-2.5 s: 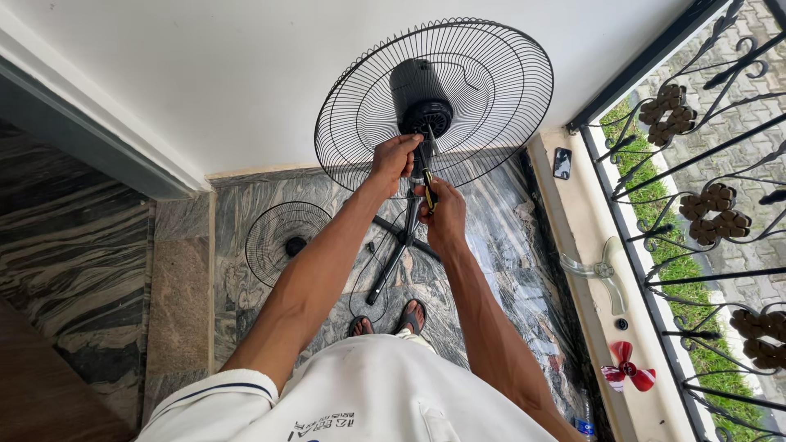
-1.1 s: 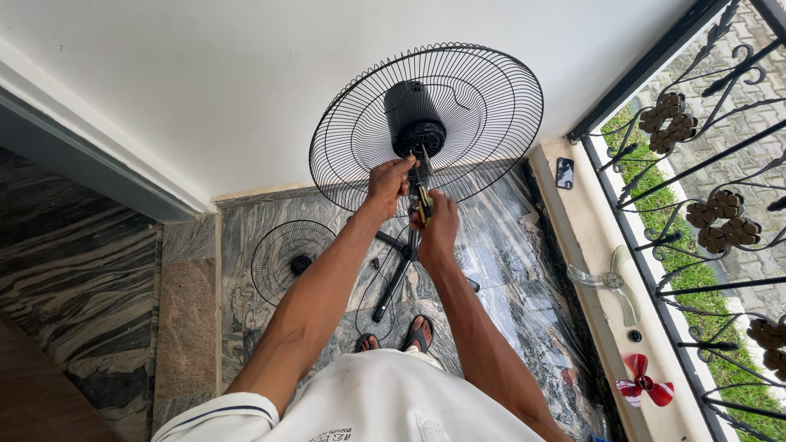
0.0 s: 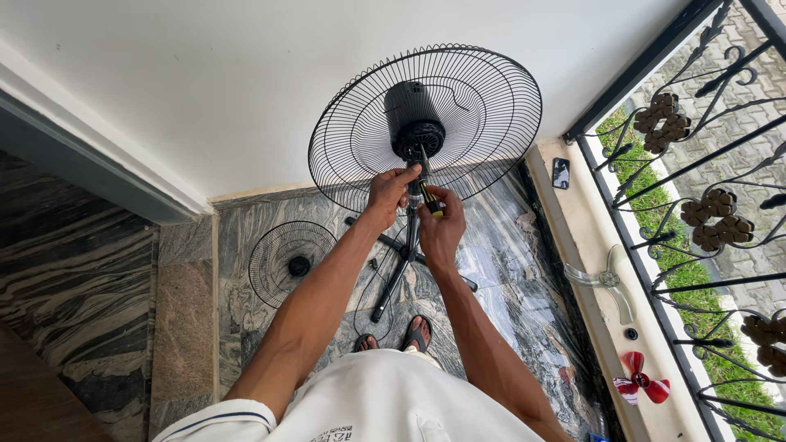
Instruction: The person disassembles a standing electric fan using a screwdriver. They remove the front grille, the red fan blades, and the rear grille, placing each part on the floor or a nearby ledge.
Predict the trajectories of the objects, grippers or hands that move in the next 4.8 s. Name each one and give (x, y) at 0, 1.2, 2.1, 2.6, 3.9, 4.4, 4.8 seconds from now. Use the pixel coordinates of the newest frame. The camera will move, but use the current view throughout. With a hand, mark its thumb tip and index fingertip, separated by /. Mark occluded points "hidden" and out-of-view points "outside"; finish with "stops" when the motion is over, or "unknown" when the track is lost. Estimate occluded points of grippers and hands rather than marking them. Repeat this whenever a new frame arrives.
right hand: (420, 205)/(430, 190) (425, 197)/(431, 189) (435, 193)/(436, 188) (426, 198)/(435, 186) (430, 203)/(427, 199) (422, 208)/(427, 201) (427, 203)/(427, 198)

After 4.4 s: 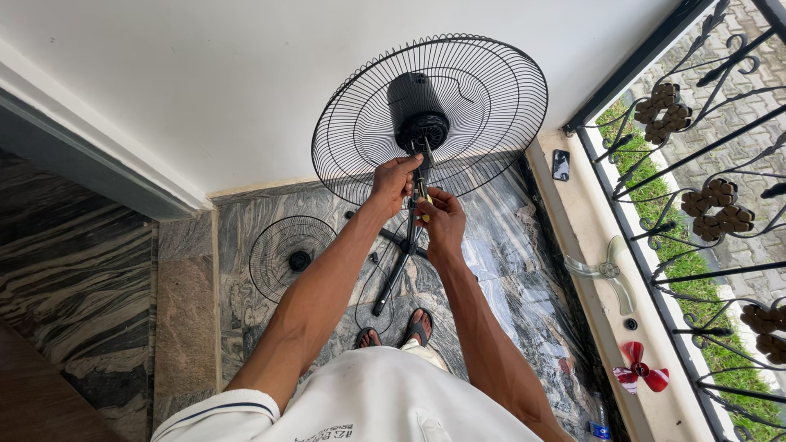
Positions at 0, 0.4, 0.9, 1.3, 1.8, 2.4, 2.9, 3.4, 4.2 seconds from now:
yellow and black screwdriver: (422, 189) (424, 188) (424, 189) (423, 192) (425, 191) (425, 188) (429, 186) (444, 170) (442, 166)
left hand: (420, 157)/(414, 164) (421, 157)/(413, 165) (417, 154)/(417, 162) (416, 153)/(418, 161) (415, 156)/(419, 161) (394, 147)/(409, 155) (389, 154)/(403, 156) (393, 152)/(412, 153) (398, 153)/(413, 154)
right hand: (423, 201)/(428, 193) (428, 195)/(428, 191) (430, 192)/(428, 187) (433, 194)/(427, 188) (429, 200)/(429, 194) (427, 201)/(430, 194) (433, 195)/(436, 188) (443, 172)/(450, 165) (442, 169)/(446, 163)

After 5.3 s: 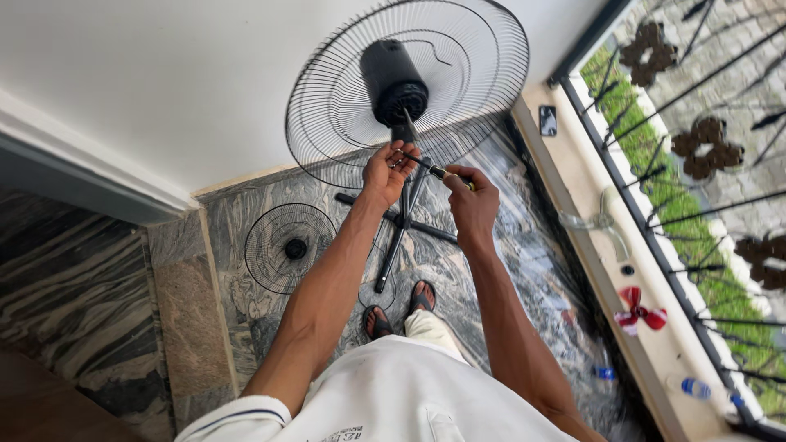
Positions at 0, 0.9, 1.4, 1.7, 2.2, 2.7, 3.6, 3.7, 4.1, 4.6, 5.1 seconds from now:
yellow and black screwdriver: (440, 172) (608, 291) (682, 312) (698, 311) (678, 311) (661, 316) (638, 326) stops
left hand: (387, 145)/(401, 146) (572, 238)/(579, 227) (697, 288)/(703, 303) (714, 284)/(718, 300) (692, 278)/(690, 288) (688, 282)/(672, 289) (648, 282)/(635, 286) (651, 283)/(639, 288) (668, 287)/(656, 287) (712, 210)/(707, 219) (531, 191)/(539, 199)
right hand: (449, 178)/(449, 171) (623, 272)/(619, 277) (699, 301)/(708, 309) (721, 295)/(724, 298) (695, 292)/(696, 293) (667, 303)/(668, 305) (646, 307)/(656, 309) (651, 306)/(659, 308) (665, 295)/(663, 292) (722, 214)/(710, 216) (550, 191)/(543, 193)

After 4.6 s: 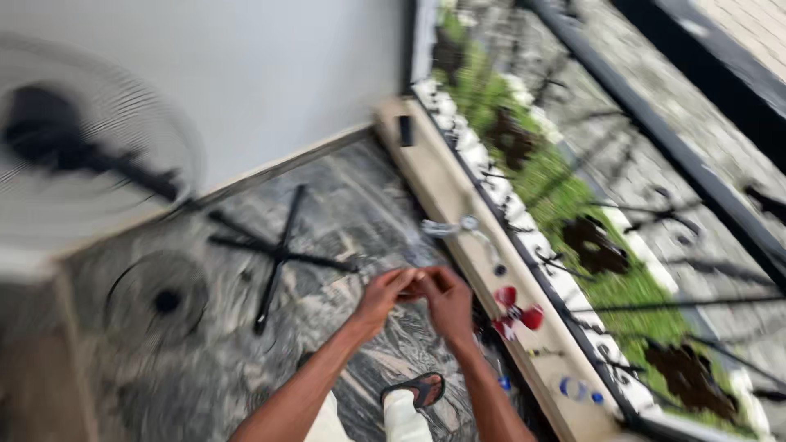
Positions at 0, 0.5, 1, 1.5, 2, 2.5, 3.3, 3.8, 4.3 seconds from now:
black standing fan with rear grille: (55, 141) (55, 141) (55, 141) (61, 168) (72, 170) (103, 191) (107, 189) (109, 204) (104, 213)
left hand: (408, 272)/(421, 277) (141, 321)/(167, 322) (17, 313)/(41, 294) outside/(18, 242) outside outside (21, 165)/(34, 135) (33, 156)/(42, 142) (31, 165)/(55, 169)
right hand: (420, 275)/(416, 276) (139, 327)/(146, 325) (16, 272)/(37, 273) outside/(91, 193) outside/(63, 193) (28, 192)/(81, 213) (6, 207)/(76, 206) (10, 218)/(57, 225) (5, 230)/(49, 229)

